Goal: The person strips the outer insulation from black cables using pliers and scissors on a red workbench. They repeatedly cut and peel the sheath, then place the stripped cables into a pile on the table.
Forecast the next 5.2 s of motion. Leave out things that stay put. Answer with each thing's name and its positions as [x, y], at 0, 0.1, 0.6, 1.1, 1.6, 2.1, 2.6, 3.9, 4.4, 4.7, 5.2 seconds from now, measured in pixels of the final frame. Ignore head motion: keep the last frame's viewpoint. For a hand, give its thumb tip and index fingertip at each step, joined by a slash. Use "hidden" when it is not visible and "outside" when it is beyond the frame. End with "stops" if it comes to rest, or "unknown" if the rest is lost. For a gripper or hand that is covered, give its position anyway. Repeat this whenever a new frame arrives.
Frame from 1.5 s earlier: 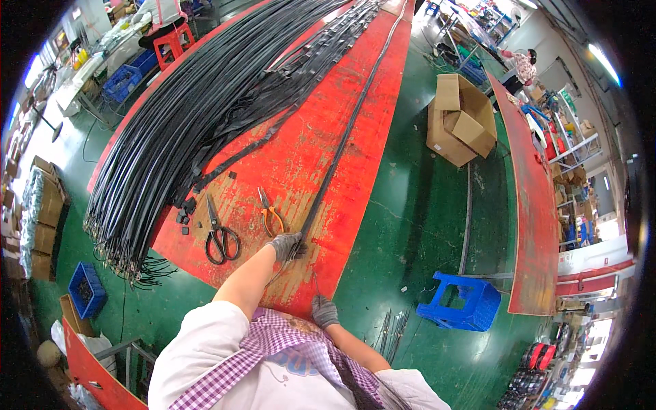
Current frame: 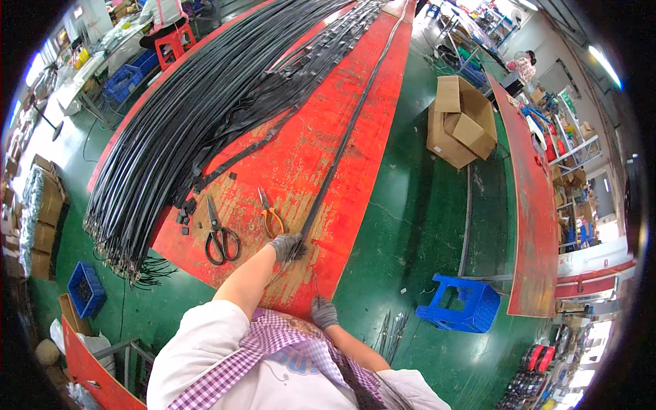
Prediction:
black sleeved cable bundle: [342, 146] [342, 146] [342, 146] [340, 151] [332, 171] [332, 173] [332, 171] [335, 165] [343, 146] [342, 145] [339, 154]
left hand: [300, 234]/[303, 244] [300, 234]/[303, 244] [300, 234]/[303, 243] [303, 237]/[305, 245] [303, 247]/[304, 245] stops

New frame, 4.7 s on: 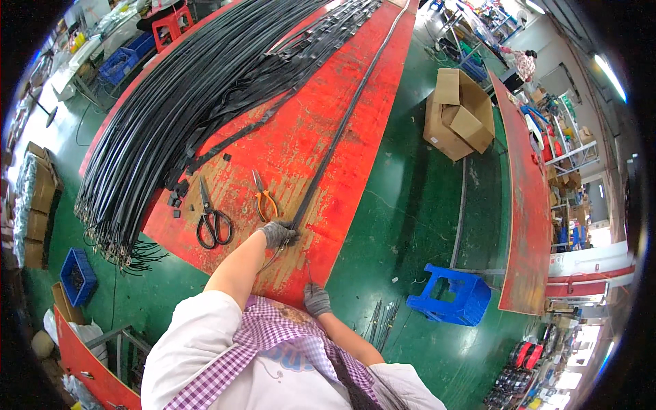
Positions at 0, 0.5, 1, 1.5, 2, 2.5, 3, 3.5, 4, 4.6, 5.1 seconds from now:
black sleeved cable bundle: [340, 129] [337, 138] [329, 155] [327, 157] [321, 165] [342, 128] [348, 114] [349, 102] outside [156, 88] [166, 129]
thin black pull wire: [310, 276] [310, 275] [310, 275] [310, 276] [309, 276] [308, 278] [308, 274] [281, 286] hidden hidden [266, 300]
left hand: [295, 233]/[298, 229] [296, 231]/[297, 230] [297, 229]/[300, 226] [297, 228]/[300, 225] [296, 225]/[299, 222] [302, 217]/[302, 223] [306, 205]/[306, 212] [302, 188]/[301, 194] [164, 11]/[164, 14] [85, 175]/[86, 183] [133, 215]/[135, 219]
right hand: [307, 291]/[309, 287] [307, 290]/[308, 287] [308, 293]/[309, 287] [308, 292]/[310, 288] [306, 291]/[309, 290] [306, 290]/[307, 291] [304, 287]/[308, 287] [284, 291]/[286, 293] [269, 294]/[268, 296] [263, 298]/[267, 294] [263, 311]/[268, 312]

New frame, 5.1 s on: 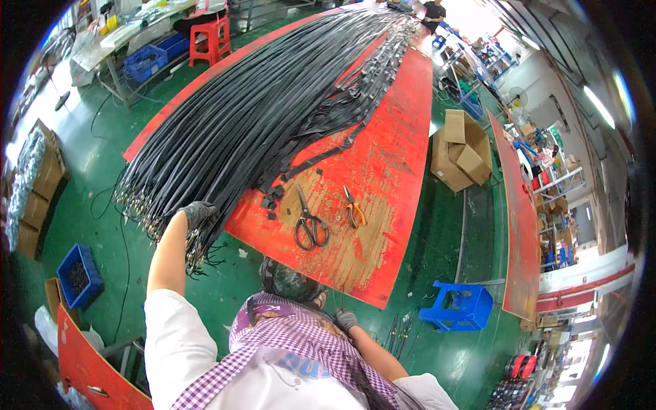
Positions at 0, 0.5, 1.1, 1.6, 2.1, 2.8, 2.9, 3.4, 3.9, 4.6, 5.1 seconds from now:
black sleeved cable bundle: [261, 133] [240, 161] [238, 171] [238, 163] hidden hidden hidden hidden hidden hidden hidden
thin black pull wire: [335, 301] [333, 295] [330, 287] [316, 282] [317, 271] [240, 250] [246, 245] stops
left hand: [216, 212]/[216, 217] [204, 229]/[205, 231] [202, 241]/[205, 238] [190, 234]/[189, 234] [239, 234]/[239, 227] [270, 216]/[265, 216] [277, 217]/[272, 216] [276, 223]/[273, 222] [276, 224]/[272, 223] [276, 225]/[275, 224] [277, 230]/[275, 228]
right hand: [335, 311]/[335, 313] [329, 306]/[333, 310] [326, 304]/[327, 301] [316, 304]/[315, 298] [310, 294]/[311, 285] [324, 258]/[326, 257] [337, 252]/[341, 253] [345, 223]/[352, 223] [339, 221]/[354, 211] [348, 192]/[354, 189] [325, 108]/[329, 115]

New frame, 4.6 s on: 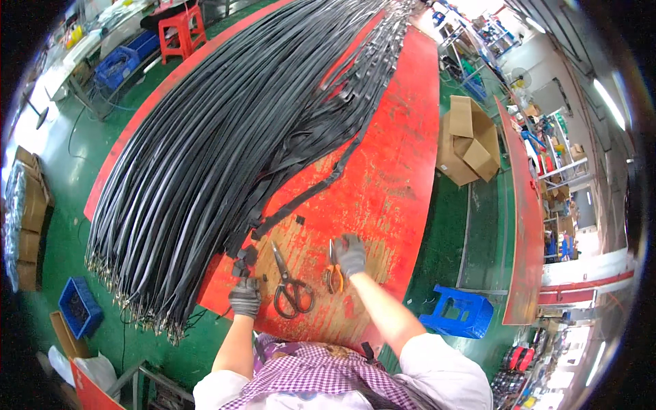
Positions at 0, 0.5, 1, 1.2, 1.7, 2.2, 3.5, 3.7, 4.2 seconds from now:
thin black pull wire: [226, 313] [225, 314] [224, 314] [224, 313] [222, 312] [221, 309] [351, 392] [351, 380] [350, 368]
flat black sleeve: hidden [325, 97] [405, 53] [453, 50] [404, 162] [399, 192] hidden hidden hidden
black cable with metal lugs: hidden hidden hidden hidden hidden hidden outside outside [342, 390]
left hand: [255, 286]/[252, 284] [255, 292]/[253, 290] [253, 286]/[252, 285] [254, 283]/[250, 283] [250, 281]/[247, 278] [251, 276]/[248, 272] [351, 392]/[355, 390] [353, 382]/[351, 379] [358, 380]/[354, 374]
right hand: [338, 240]/[345, 234] [308, 117]/[314, 125] [407, 56]/[405, 62] [470, 67]/[464, 67] [381, 240]/[383, 243] [360, 292]/[369, 280] outside [336, 399]/[332, 399] [333, 378]/[333, 377]

